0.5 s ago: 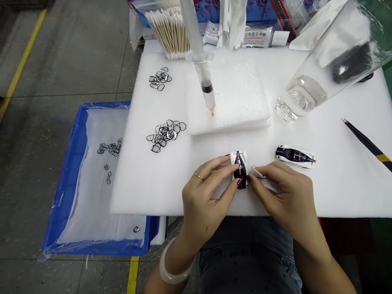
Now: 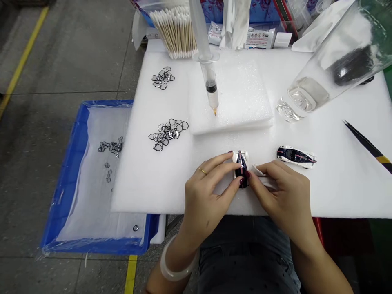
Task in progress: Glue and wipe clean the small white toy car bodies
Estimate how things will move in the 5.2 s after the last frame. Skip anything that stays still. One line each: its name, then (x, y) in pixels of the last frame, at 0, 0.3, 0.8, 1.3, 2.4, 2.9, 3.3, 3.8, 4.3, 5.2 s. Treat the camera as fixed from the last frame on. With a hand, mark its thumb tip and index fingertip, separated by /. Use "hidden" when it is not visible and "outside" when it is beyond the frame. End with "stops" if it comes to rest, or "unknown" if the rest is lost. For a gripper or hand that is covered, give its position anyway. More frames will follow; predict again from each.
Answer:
white and black toy car body: (241, 168) (241, 169) (241, 169) (248, 188) (249, 181) (390, 179) outside hidden hidden hidden
white and black toy car body: (296, 156) (296, 156) (296, 156) (296, 156) (296, 156) (296, 156) (298, 161) (267, 186) (283, 182) (283, 180)
clear glue syringe: (206, 59) (206, 59) (206, 59) (206, 59) (206, 59) (206, 59) (206, 59) (202, 65) hidden outside
white wiping cloth: (260, 171) (260, 172) (260, 171) (272, 173) (331, 167) (356, 147) stops
left hand: (236, 174)/(238, 166) (237, 177)/(243, 167) (235, 173)/(243, 167) (242, 189)/(254, 178) (247, 188)/(244, 170) (268, 185)/(258, 154) (285, 170)/(302, 154) (265, 205)/(279, 173) (293, 192)/(285, 169) (293, 186)/(285, 171)
right hand: (251, 171)/(254, 177) (254, 173)/(252, 176) (251, 173)/(253, 177) (274, 176)/(268, 175) (323, 181)/(318, 168) (335, 191)/(356, 157) unknown

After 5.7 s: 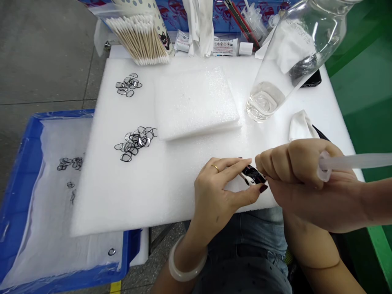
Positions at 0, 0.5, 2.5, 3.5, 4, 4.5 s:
white and black toy car body: (252, 176) (250, 185) (242, 175) stops
clear glue syringe: (331, 164) (231, 4) (198, 84) stops
white wiping cloth: (302, 127) (302, 127) (308, 171) (270, 187) (262, 177) (279, 169)
small black-rimmed window piece: hidden hidden (163, 176) (214, 199) (217, 202) (231, 190)
left hand: (260, 180)/(251, 164) (251, 194)/(251, 172) (161, 173)/(178, 168) (218, 204)/(223, 191) (221, 208)/(220, 195) (234, 194)/(232, 186)

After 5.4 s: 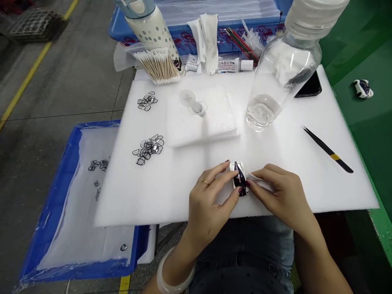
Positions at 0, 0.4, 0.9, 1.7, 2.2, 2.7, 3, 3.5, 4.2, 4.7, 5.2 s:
white and black toy car body: (239, 178) (239, 178) (239, 179) (235, 183) (237, 184) (236, 182) (238, 183) (322, 168) (359, 208) outside outside
white and black toy car body: (363, 88) (363, 88) (363, 88) (363, 88) (363, 88) (363, 88) (363, 88) (363, 88) (391, 137) (206, 189) (218, 191)
clear glue syringe: (196, 106) (196, 106) (196, 106) (196, 106) (196, 106) (196, 106) (196, 106) (196, 106) (196, 106) (196, 106) (198, 130)
white wiping cloth: (255, 177) (255, 177) (262, 178) (249, 184) (264, 179) (291, 153) stops
left hand: (235, 185)/(236, 172) (234, 184)/(236, 172) (242, 195)/(249, 165) (227, 181)/(239, 169) (226, 179)/(240, 169) (226, 178)/(241, 168) (227, 179)/(240, 169) (228, 186)/(237, 167) (232, 191)/(226, 200) (236, 195)/(222, 164) (237, 200)/(234, 185)
right hand: (249, 181)/(248, 181) (249, 180)/(248, 181) (266, 182)/(260, 178) (255, 188)/(249, 180) (269, 188)/(259, 175) (247, 187)/(246, 181) (247, 192)/(246, 183) (323, 179)/(356, 153) (385, 140)/outside (236, 174)/(223, 167) (207, 122)/(199, 111)

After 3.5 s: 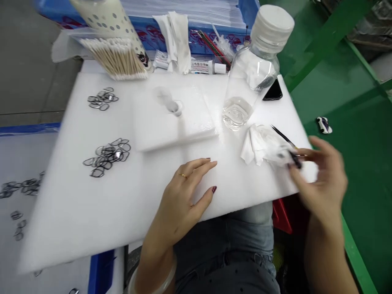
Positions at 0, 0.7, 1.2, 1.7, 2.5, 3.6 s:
white and black toy car body: (288, 158) (313, 183) (355, 224) (355, 224) (355, 224) hidden
white and black toy car body: (324, 125) (328, 131) (200, 183) (216, 182) (218, 181) (219, 180)
clear glue syringe: (170, 104) (170, 104) (170, 104) (174, 130) (260, 162) (252, 165)
left hand: (210, 185)/(218, 165) (215, 189)/(209, 199) (219, 191)/(203, 164) (221, 198)/(217, 183) (220, 187)/(219, 172) (222, 185)/(219, 171)
right hand: (290, 167)/(309, 143) (326, 134)/(341, 129) (217, 172)/(204, 166) (184, 122)/(173, 110) (250, 144)/(258, 182) unknown

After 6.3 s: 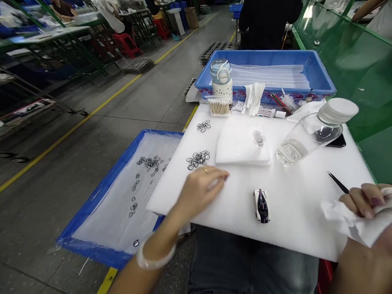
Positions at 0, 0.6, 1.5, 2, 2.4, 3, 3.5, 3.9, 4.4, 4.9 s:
white wiping cloth: (355, 219) (339, 219) (368, 162) (355, 168) (352, 168) (342, 101) (314, 152) (298, 182) (302, 184) (326, 184)
clear plastic bottle with white cap: (314, 133) (314, 133) (358, 141) outside outside (316, 126) (318, 123) stops
white foam block: (244, 145) (244, 145) (244, 145) (244, 145) (244, 145) (243, 144) (244, 144) (251, 147) (260, 144) (260, 145)
left hand: (223, 177)/(230, 177) (209, 167)/(212, 169) (205, 192)/(211, 189) (212, 188)/(213, 188) (214, 189)/(212, 188) (225, 150)/(221, 150) (230, 147)/(226, 147) (237, 148)/(235, 150) (246, 147)/(241, 148) (238, 157)/(232, 155)
right hand: outside/(382, 209) (354, 192)/(360, 200) outside (388, 143)/outside (383, 139)/(384, 142) (343, 104)/(350, 90) unknown

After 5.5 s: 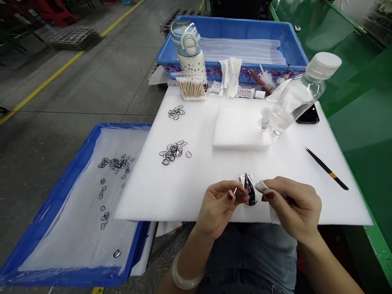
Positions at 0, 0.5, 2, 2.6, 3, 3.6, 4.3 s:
white wiping cloth: (267, 194) (266, 187) (267, 194) (266, 192) (271, 189) (264, 192) (281, 163)
left hand: (238, 194)/(239, 188) (241, 195)/(240, 189) (248, 194)/(248, 186) (246, 194)/(248, 184) (248, 201)/(255, 176) (246, 192)/(246, 181) (242, 186)/(248, 178)
right hand: (263, 194)/(258, 190) (266, 196)/(261, 193) (260, 192)/(259, 191) (258, 191)/(257, 192) (270, 190)/(266, 190) (262, 195)/(256, 189) (260, 194)/(263, 185)

